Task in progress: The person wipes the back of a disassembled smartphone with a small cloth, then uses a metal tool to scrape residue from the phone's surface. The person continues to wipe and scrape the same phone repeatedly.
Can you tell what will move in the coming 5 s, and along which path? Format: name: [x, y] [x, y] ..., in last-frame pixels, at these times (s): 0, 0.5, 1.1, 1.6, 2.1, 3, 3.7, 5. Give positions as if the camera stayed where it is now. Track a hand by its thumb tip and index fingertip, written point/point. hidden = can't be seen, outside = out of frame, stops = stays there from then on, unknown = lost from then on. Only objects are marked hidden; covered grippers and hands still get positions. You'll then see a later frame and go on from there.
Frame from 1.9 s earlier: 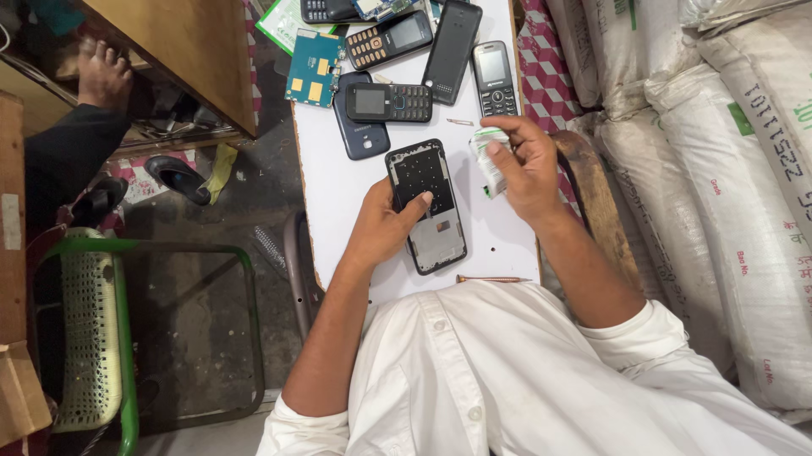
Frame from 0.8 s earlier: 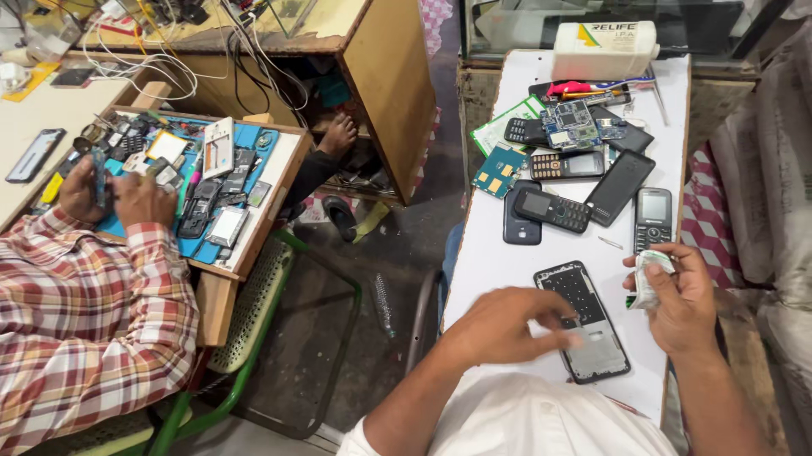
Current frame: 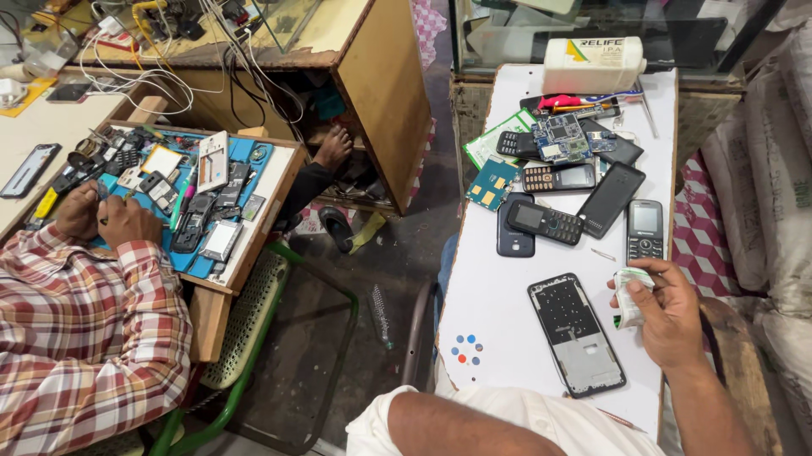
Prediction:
crumpled white and green tube: [629, 296] [631, 295] [627, 298] [627, 297] [628, 295] [630, 292] [621, 288] [589, 300]
left hand: [61, 207]/[74, 145] [66, 195]/[62, 140] [343, 334]/[347, 251] [551, 343]/[576, 292] [523, 318]/[590, 260] [533, 306]/[591, 268] [532, 335]/[539, 264] [530, 337]/[545, 277]
right hand: [632, 283]/[633, 266] [634, 284]/[633, 267] [629, 285]/[630, 267] [628, 285]/[629, 267] [631, 282]/[630, 265] [636, 280]/[639, 259] [601, 284]/[609, 266] [581, 302]/[573, 288]

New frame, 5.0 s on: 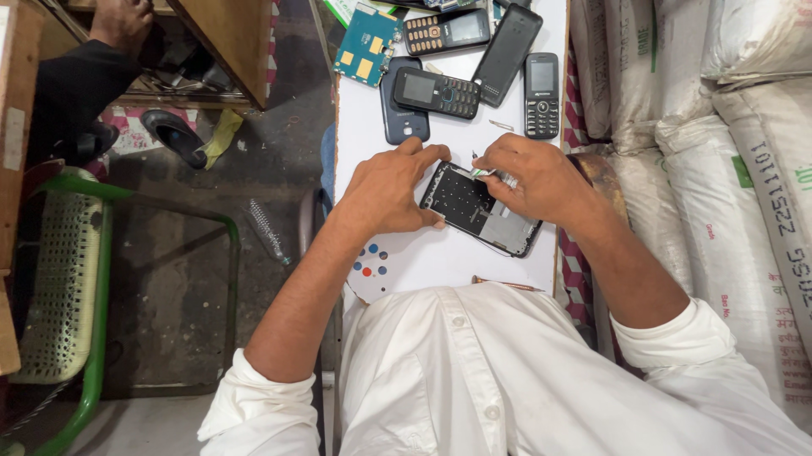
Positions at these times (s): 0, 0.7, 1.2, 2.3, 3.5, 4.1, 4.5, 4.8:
disassembled black and grey smartphone frame: [481, 210] [478, 204] [483, 199] [478, 196] [469, 175] [461, 169] stops
crumpled white and green tube: [495, 176] [554, 202] [572, 180] [554, 169] [552, 178] [552, 177] [545, 180] [552, 165]
left hand: [438, 230]/[447, 158] [432, 225]/[441, 155] [446, 233]/[426, 170] [449, 240]/[423, 172] [446, 220]/[413, 160] [439, 216]/[403, 156] stops
right hand: [487, 180]/[478, 165] [543, 204]/[537, 190] [554, 175]/[561, 159] [537, 164]/[545, 147] [536, 169]/[545, 158] [542, 166]/[552, 151] [530, 173]/[540, 156] [534, 158]/[541, 141]

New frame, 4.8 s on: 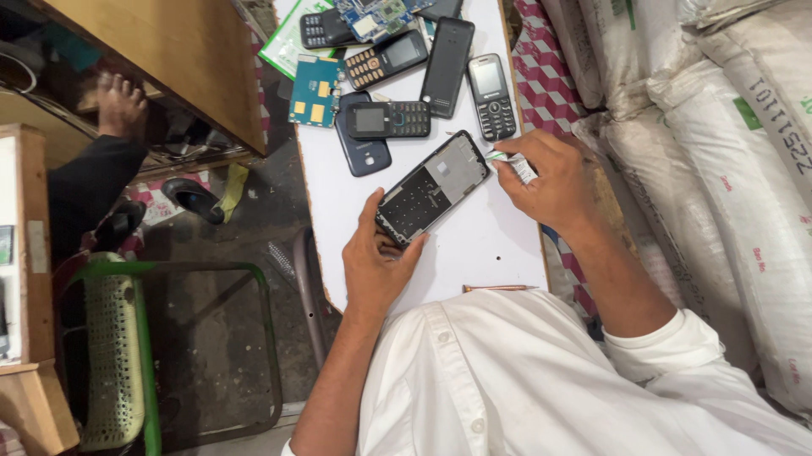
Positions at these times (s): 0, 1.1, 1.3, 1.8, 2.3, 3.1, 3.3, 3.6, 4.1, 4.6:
crumpled white and green tube: [516, 166] [504, 187] [507, 189] [505, 187] [508, 184] [507, 184] [506, 185] [508, 183] [505, 183] [507, 168]
right hand: [498, 162]/[500, 145] [493, 181]/[496, 162] [494, 184]/[497, 165] [495, 180]/[502, 159] [497, 176]/[500, 154] [493, 182]/[496, 158] [492, 183]/[494, 160] [494, 180]/[497, 154] [495, 175]/[496, 149] [494, 163]/[495, 142]

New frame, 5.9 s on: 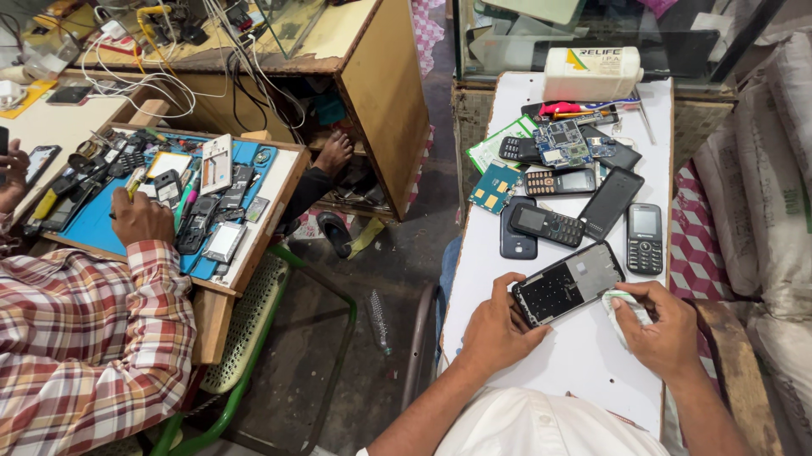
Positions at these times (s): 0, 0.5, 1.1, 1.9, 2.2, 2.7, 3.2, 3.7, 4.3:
right hand: [616, 302]/[621, 286] [631, 292]/[642, 280] [627, 287]/[632, 269] [619, 290]/[631, 266] [618, 292]/[623, 274] stops

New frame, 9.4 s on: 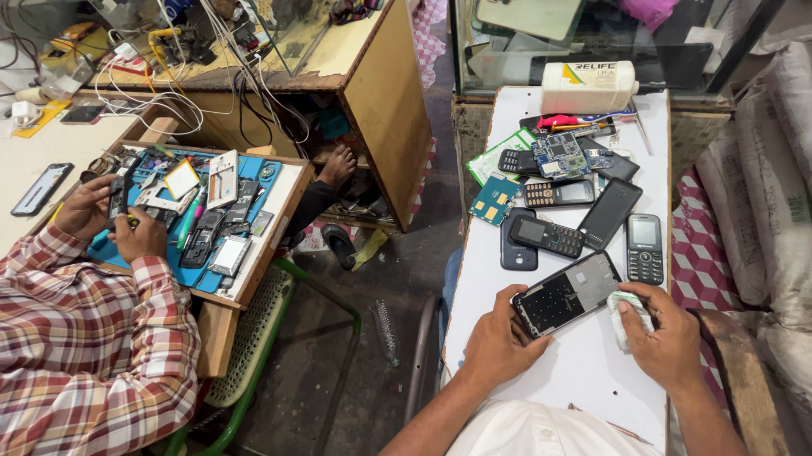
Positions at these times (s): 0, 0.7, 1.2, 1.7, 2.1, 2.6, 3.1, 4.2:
crumpled white and green tube: [625, 315] [623, 316] [624, 315] [622, 315] [622, 315] [622, 314] [622, 313] [646, 295]
right hand: [620, 304]/[625, 287] [618, 303]/[621, 285] [617, 303]/[621, 286] [616, 302]/[619, 284] [616, 303]/[619, 285] [618, 300]/[622, 282] [616, 300]/[621, 283] [636, 289]/[639, 271]

